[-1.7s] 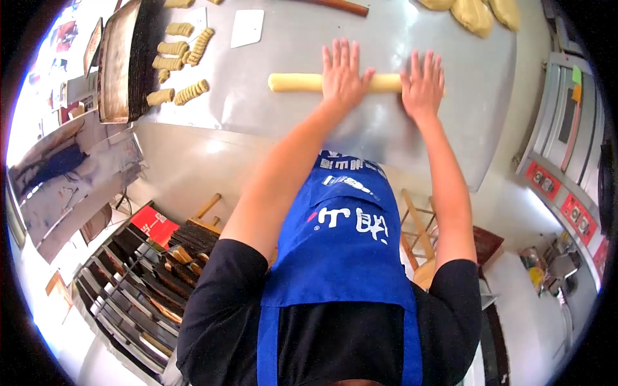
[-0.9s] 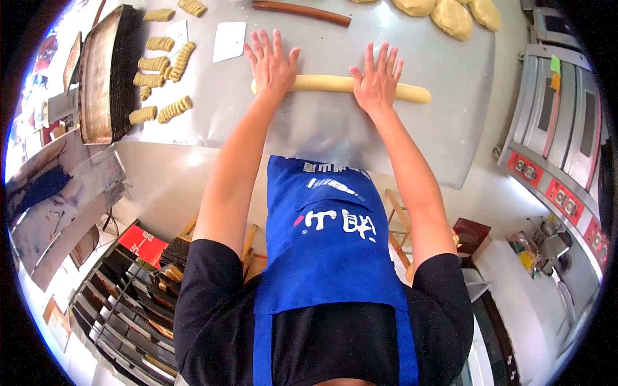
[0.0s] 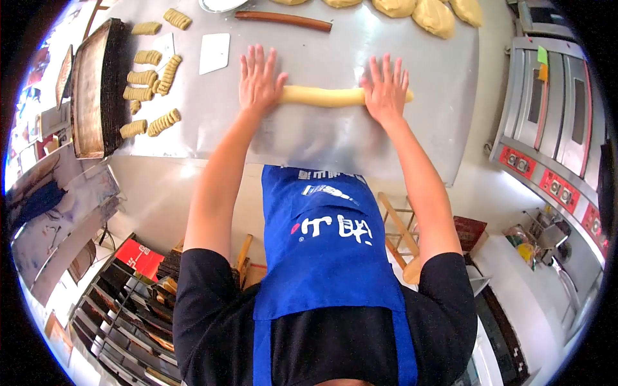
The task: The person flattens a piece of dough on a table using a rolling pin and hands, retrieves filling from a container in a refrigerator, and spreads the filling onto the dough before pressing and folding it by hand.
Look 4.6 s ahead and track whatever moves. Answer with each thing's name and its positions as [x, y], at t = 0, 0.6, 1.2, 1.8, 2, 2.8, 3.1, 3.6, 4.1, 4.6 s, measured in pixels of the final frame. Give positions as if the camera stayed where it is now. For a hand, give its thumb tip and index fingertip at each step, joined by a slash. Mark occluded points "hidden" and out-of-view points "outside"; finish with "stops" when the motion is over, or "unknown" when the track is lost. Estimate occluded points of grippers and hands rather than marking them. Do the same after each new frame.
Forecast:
long strip of yellow dough: [328, 97] [326, 93] [327, 89] [327, 89] [327, 89] [327, 89] [327, 89] [332, 105] [328, 112] [326, 87]
left hand: [284, 72]/[271, 47] [341, 103]/[335, 72] [208, 211]/[191, 210] [237, 245]/[242, 248] [198, 221]/[199, 221] [324, 39]/[343, 40] [360, 70]/[354, 58] [322, 101]/[315, 71] [302, 126]/[295, 100] [288, 78]/[276, 54]
right hand: [362, 79]/[373, 57] [339, 96]/[344, 69] [244, 25]/outside outside outside [342, 24]/[330, 28] [370, 56]/[378, 46] [361, 105]/[374, 83] [350, 130]/[358, 105] [326, 70]/[344, 57]

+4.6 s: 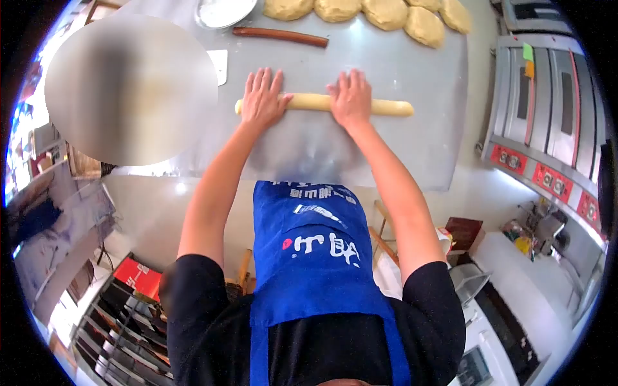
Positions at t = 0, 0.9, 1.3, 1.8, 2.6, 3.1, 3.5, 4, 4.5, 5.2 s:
long strip of yellow dough: [324, 102] [330, 110] [328, 116] [327, 118] [326, 119] [325, 118] [333, 120] [324, 120] [320, 120] [301, 117]
left hand: [289, 95]/[276, 72] [361, 131]/[349, 110] [361, 134]/[357, 112] [332, 134]/[321, 111] [296, 136]/[286, 114] [291, 128]/[281, 101] [331, 105]/[318, 76] [309, 96]/[292, 70] [276, 109]/[260, 79] [176, 159]/[188, 146]
right hand: [327, 86]/[343, 72] [390, 123]/[394, 104] [371, 137]/[379, 115] [364, 132]/[373, 117] [365, 132]/[371, 115] [362, 132]/[371, 114] [382, 101]/[405, 85] [346, 90]/[366, 67] [301, 95]/[315, 66] [222, 106]/[228, 73]

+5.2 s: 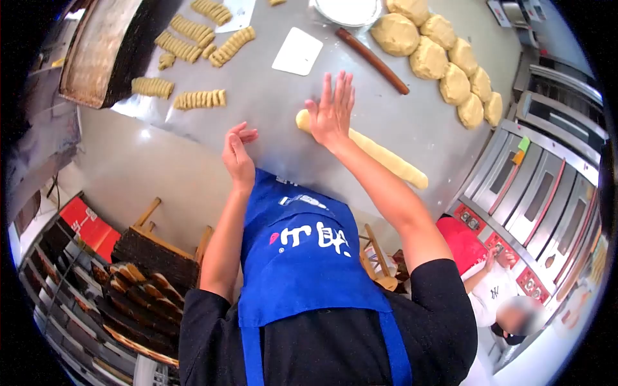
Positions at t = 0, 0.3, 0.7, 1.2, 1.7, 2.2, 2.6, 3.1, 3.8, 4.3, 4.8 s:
long strip of yellow dough: [363, 146] [364, 148] [368, 151] [371, 154] [381, 157] [378, 155] [379, 157] [379, 157] [375, 156] [371, 152] [367, 152]
left hand: [231, 133]/[244, 123] [224, 138]/[238, 130] [239, 147]/[249, 140] [274, 157]/[278, 149] [344, 164]/[341, 150] [398, 195]/[417, 176] [404, 197]/[421, 179] [404, 187]/[421, 165] [383, 177]/[389, 150] [366, 160]/[365, 133] [295, 146]/[280, 124]
right hand: [305, 102]/[328, 74] [291, 104]/[316, 75] [336, 122]/[367, 103] [378, 134]/[403, 126] [404, 171]/[423, 159] [424, 179]/[427, 179] [421, 179]/[424, 180] [414, 185]/[426, 175] [400, 183]/[415, 168] [371, 173]/[386, 153] [339, 167]/[353, 143]

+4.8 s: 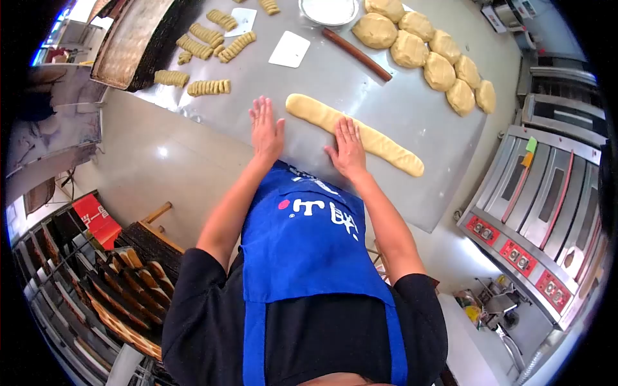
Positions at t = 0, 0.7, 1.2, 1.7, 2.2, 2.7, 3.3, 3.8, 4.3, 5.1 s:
long strip of yellow dough: [355, 133] [340, 127] [347, 128] [348, 126] [358, 133] [373, 140] [364, 137] [364, 137] [358, 135] [355, 135]
brown wooden rolling pin: [357, 54] [357, 54] [357, 54] [357, 54] [357, 54] [357, 54] [357, 55] [401, 146] [438, 178] [431, 172]
left hand: [283, 120]/[269, 100] [220, 121]/[215, 112] [224, 90]/[225, 87] [278, 89]/[281, 84] [297, 139]/[306, 120] [377, 125]/[366, 104] [352, 54]/[353, 44] [400, 146]/[409, 146] [399, 175]/[405, 149] [360, 156]/[368, 118]
right hand: [327, 144]/[338, 121] [280, 125]/[289, 90] [280, 114]/[295, 85] [356, 128]/[375, 126] [389, 184]/[391, 183] [422, 162]/[423, 159] [414, 204]/[416, 200] [424, 193]/[442, 185] [433, 190]/[435, 193] [426, 188]/[428, 190]

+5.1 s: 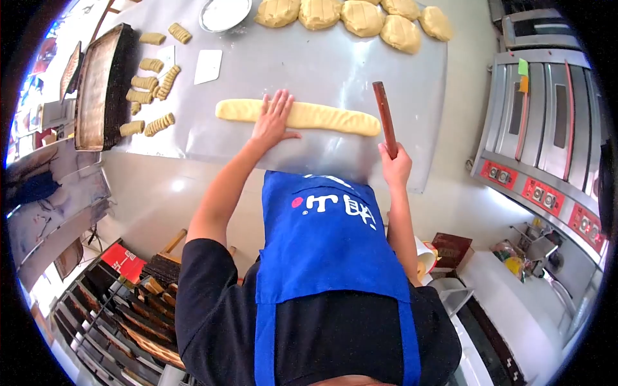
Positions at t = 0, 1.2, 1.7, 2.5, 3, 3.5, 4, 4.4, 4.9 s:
brown wooden rolling pin: [387, 125] [387, 120] [389, 128] [351, 130] [351, 127] [349, 127] [316, 129] [288, 105] [286, 119]
left hand: [300, 135]/[291, 95] [308, 139]/[301, 105] [259, 117]/[245, 97] [342, 118]/[329, 92] [346, 105]/[331, 79] [344, 105]/[329, 81] [307, 133]/[299, 106] [278, 83]/[265, 63] [273, 111]/[263, 88]
right hand: [380, 144]/[387, 146] [376, 138]/[383, 139] [380, 147]/[388, 149] [367, 129]/[381, 111] [365, 122]/[382, 106] [363, 123]/[381, 106] [337, 134]/[342, 122] [295, 87]/[314, 67] [293, 119]/[307, 99]

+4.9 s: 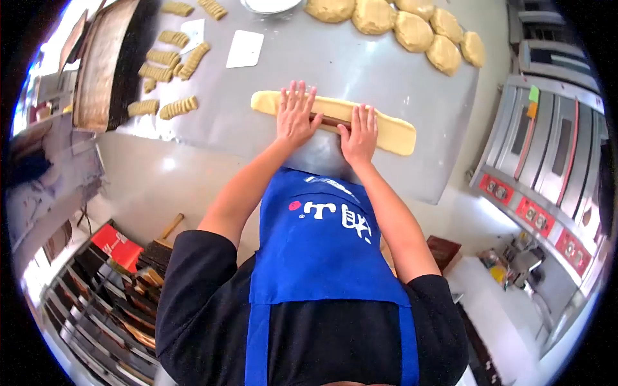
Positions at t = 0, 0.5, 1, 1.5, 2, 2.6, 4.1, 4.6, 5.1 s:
brown wooden rolling pin: [329, 122] [330, 123] [323, 121] [323, 122] [290, 109] [290, 105] [379, 113] [375, 130] [366, 140]
left hand: [320, 113]/[313, 87] [323, 114]/[313, 90] [269, 98]/[253, 88] [265, 97]/[257, 87] [279, 100]/[272, 74] [284, 93]/[273, 64] [375, 94]/[368, 64] [365, 97]/[352, 70] [362, 137]/[363, 108]
right hand: [340, 125]/[357, 106] [340, 129]/[349, 114] [340, 130]/[347, 122] [337, 131]/[345, 120] [296, 114]/[318, 91] [295, 104]/[319, 83] [395, 100]/[415, 89] [397, 113]/[420, 103] [379, 135]/[402, 120]

